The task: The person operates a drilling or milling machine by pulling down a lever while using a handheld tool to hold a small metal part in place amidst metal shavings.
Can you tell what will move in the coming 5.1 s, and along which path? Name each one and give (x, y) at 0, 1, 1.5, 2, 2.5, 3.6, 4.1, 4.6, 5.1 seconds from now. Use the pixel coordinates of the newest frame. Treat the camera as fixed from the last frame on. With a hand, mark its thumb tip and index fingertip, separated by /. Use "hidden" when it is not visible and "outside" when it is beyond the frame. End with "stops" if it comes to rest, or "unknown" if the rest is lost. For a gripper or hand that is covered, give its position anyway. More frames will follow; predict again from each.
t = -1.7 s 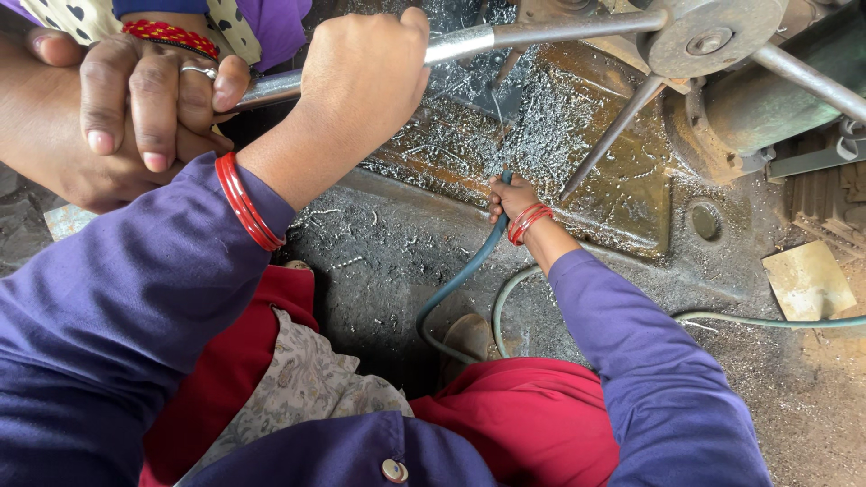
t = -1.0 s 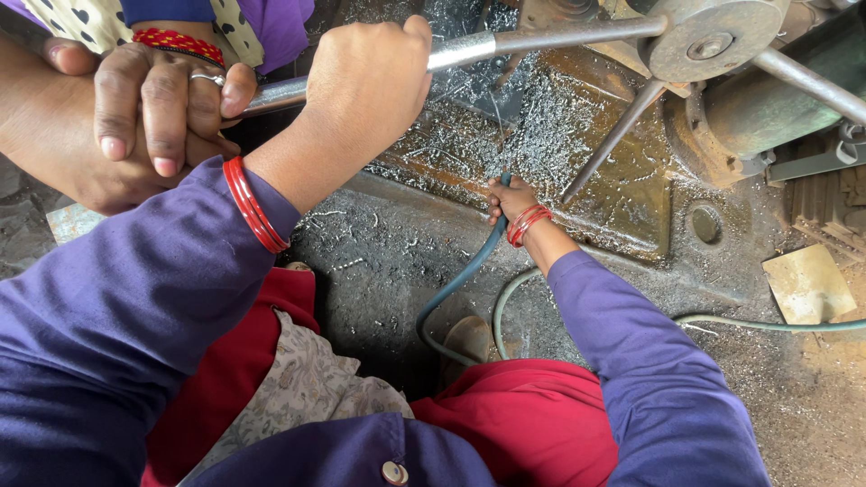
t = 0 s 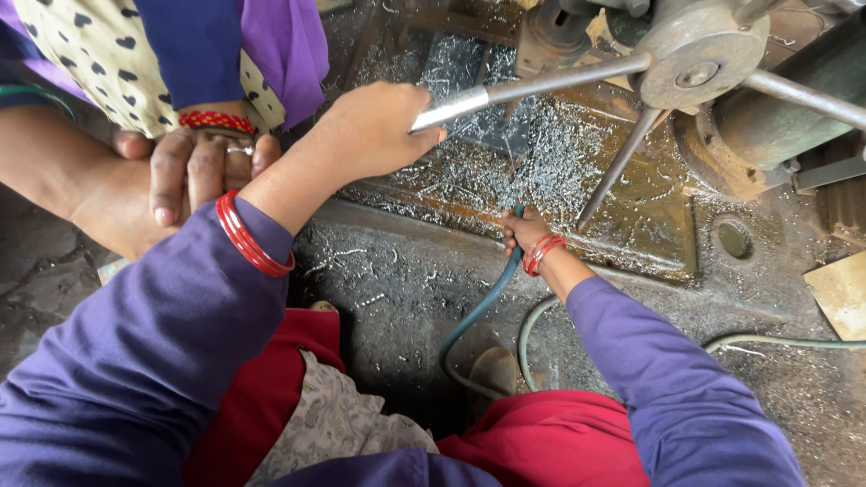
left hand: (438, 134)/(418, 124) (419, 126)/(406, 113) (417, 125)/(409, 116) (416, 121)/(410, 115) (411, 111)/(408, 108) (408, 122)/(395, 108) (411, 123)/(397, 110) (418, 125)/(403, 110) (420, 126)/(404, 110)

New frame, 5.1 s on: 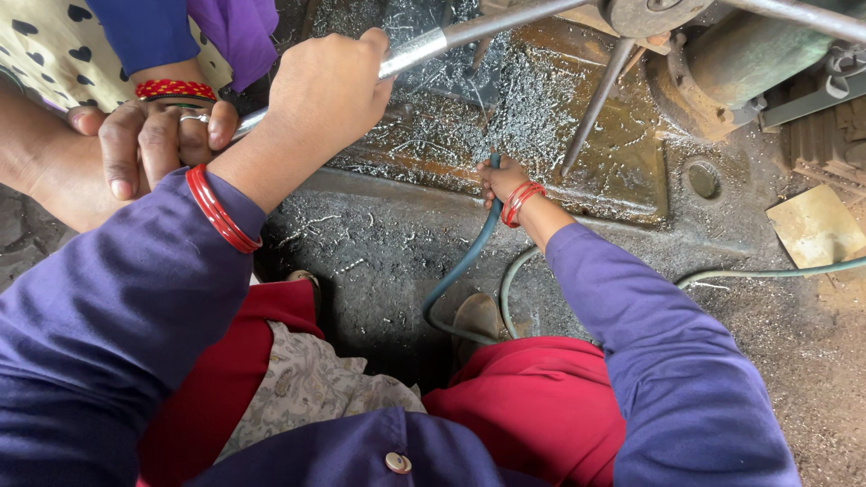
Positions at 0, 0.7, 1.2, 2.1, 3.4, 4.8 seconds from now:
left hand: (387, 76)/(367, 58) (388, 74)/(368, 59) (387, 79)/(368, 63) (388, 81)/(369, 68) (387, 83)/(371, 70) (390, 95)/(379, 81)

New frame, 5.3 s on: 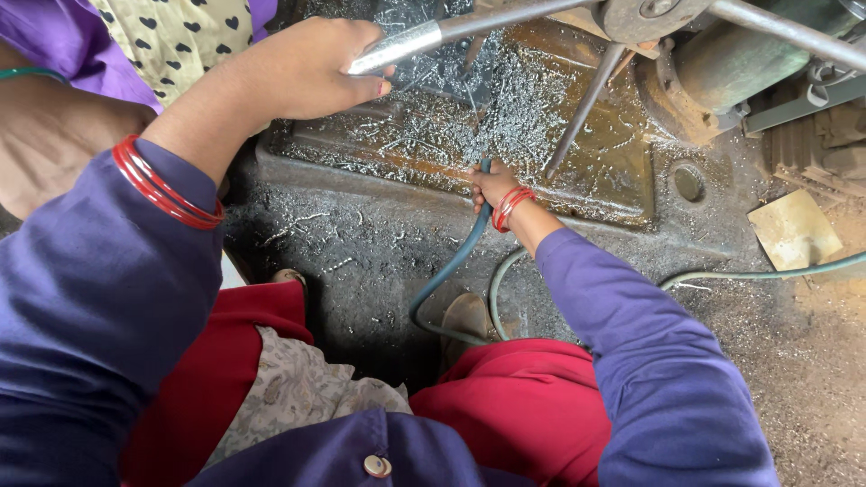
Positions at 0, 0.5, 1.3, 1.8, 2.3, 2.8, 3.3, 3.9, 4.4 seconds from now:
spoked metal feed lever: (490, 19) outside (483, 41) (481, 39) (490, 33) (489, 34) (484, 33) (489, 37) (494, 40)
blue coolant hose: (452, 264) (400, 249) (454, 260) (467, 269) (466, 267) (463, 267) (459, 263) (463, 258) (463, 257)
left hand: (384, 89)/(380, 70) (274, 89)/(268, 71) (400, 106)/(394, 89) (392, 107)/(384, 88) (391, 104)/(383, 87) (392, 102)/(384, 82) (392, 97)/(384, 80) (395, 102)/(386, 84) (398, 105)/(385, 86)
right hand: (468, 171)/(474, 172) (390, 155)/(395, 159) (466, 169)/(471, 171) (481, 177)/(487, 175) (480, 176)/(485, 176) (476, 174)/(482, 175) (473, 166)/(479, 167) stops

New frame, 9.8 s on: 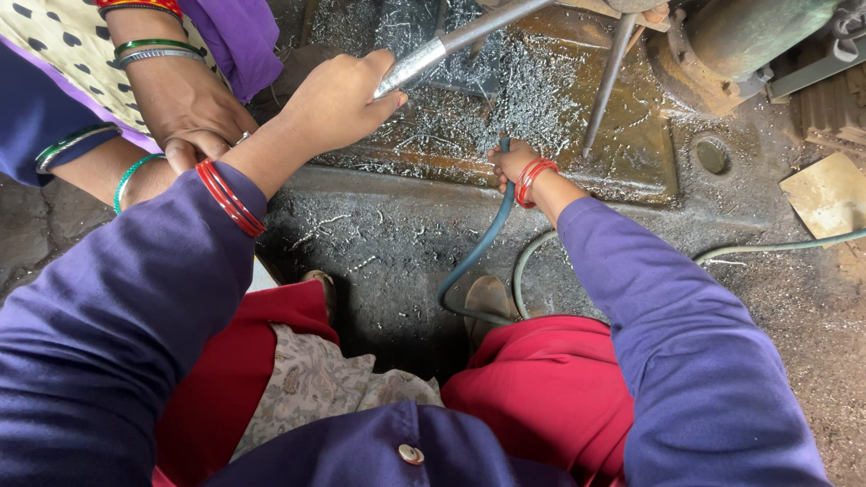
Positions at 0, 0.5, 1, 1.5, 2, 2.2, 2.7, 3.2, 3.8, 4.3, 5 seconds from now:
left hand: (401, 97)/(380, 81) (401, 101)/(383, 84) (401, 105)/(381, 88) (399, 110)/(384, 89) (401, 111)/(384, 89) (403, 114)/(388, 89) (405, 115)/(389, 94) (404, 116)/(388, 99) (406, 115)/(388, 101) (404, 118)/(385, 105) (406, 123)/(389, 109)

